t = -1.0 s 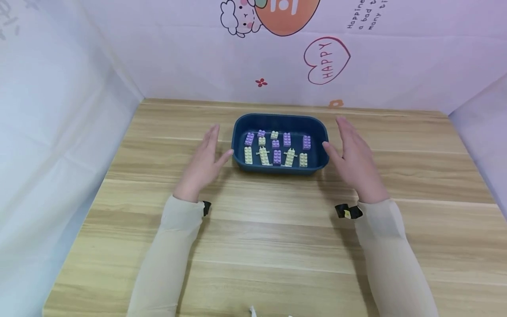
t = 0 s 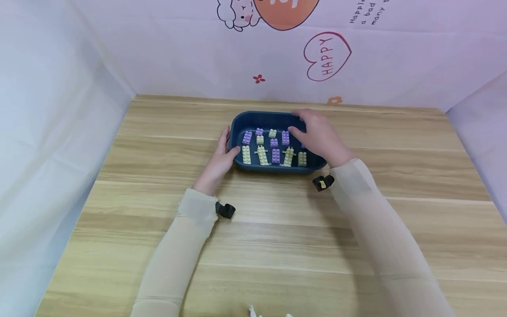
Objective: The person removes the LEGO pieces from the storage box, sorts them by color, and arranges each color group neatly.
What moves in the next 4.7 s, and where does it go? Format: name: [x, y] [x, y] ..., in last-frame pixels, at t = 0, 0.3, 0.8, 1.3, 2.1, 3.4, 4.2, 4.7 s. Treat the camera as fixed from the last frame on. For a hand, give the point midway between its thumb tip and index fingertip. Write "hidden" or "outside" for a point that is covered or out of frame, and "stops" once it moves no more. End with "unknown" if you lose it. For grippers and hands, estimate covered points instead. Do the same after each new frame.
small square cream brick: [273, 134] [273, 134] [273, 134] [273, 134] [273, 134] [269, 139] [274, 141] [266, 156]
left hand: [238, 135] [237, 135] [237, 136] [236, 144] stops
right hand: [296, 121] [308, 123] [309, 128] [306, 134] [275, 137] [272, 138] [277, 140] [269, 156]

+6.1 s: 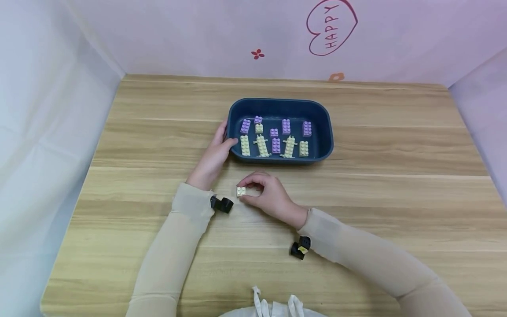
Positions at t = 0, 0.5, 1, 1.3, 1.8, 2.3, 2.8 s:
right hand: [244, 192] [243, 192] [242, 193] [242, 192] [242, 192] [247, 190] [258, 176]

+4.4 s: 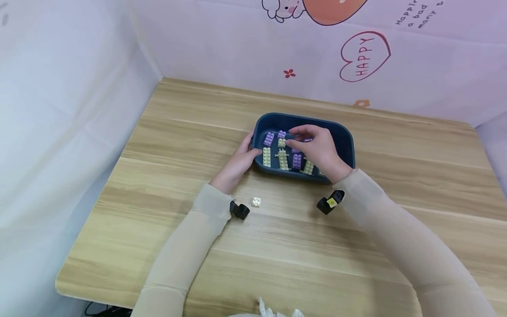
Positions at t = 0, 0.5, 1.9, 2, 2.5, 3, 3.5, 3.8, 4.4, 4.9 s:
small square cream brick: [281, 143] [281, 143] [283, 141] [283, 141] [283, 142] [283, 141] [286, 139] [288, 138] [296, 138] [297, 148]
right hand: [294, 137] [292, 137] [289, 141] [288, 141] [286, 141] [285, 141] [288, 139] [290, 138] [298, 138] [299, 148]

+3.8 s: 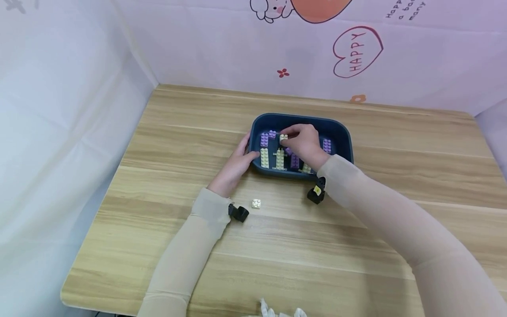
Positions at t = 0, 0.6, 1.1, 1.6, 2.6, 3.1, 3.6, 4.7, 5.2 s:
small square cream brick: [284, 138] [291, 138] [291, 148] [292, 163] [282, 196] [275, 203] stops
right hand: [286, 138] [293, 138] [294, 148] [295, 163] [287, 197] [278, 205] [276, 204] stops

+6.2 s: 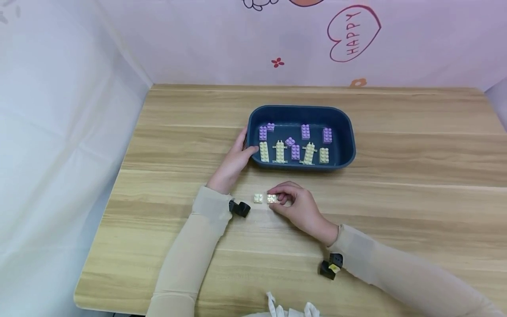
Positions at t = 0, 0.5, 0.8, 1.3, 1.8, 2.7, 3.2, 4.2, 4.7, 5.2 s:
long cream brick: [264, 151] [264, 151] [264, 151] [264, 151] [264, 151] [264, 151] [264, 151] [266, 148] [271, 143] [273, 142]
right hand: [274, 199] [286, 184] [292, 164] [288, 142] [278, 139] [270, 146] [269, 149] [269, 147] [275, 142] [276, 141]

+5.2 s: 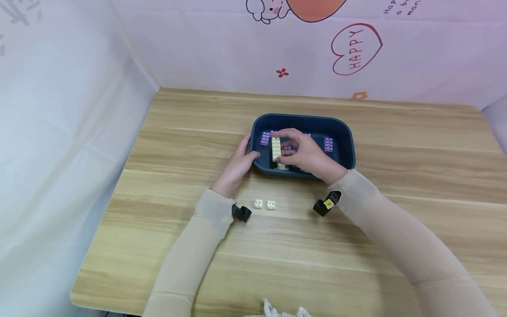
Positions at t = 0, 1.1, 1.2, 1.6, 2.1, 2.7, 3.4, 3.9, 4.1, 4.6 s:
long cream brick: [276, 149] [293, 168] [296, 171] [300, 186] [293, 203] [287, 206] stops
right hand: [279, 147] [296, 167] [299, 170] [303, 184] [297, 203] [292, 206] [290, 207] [289, 207] [289, 207] [294, 202]

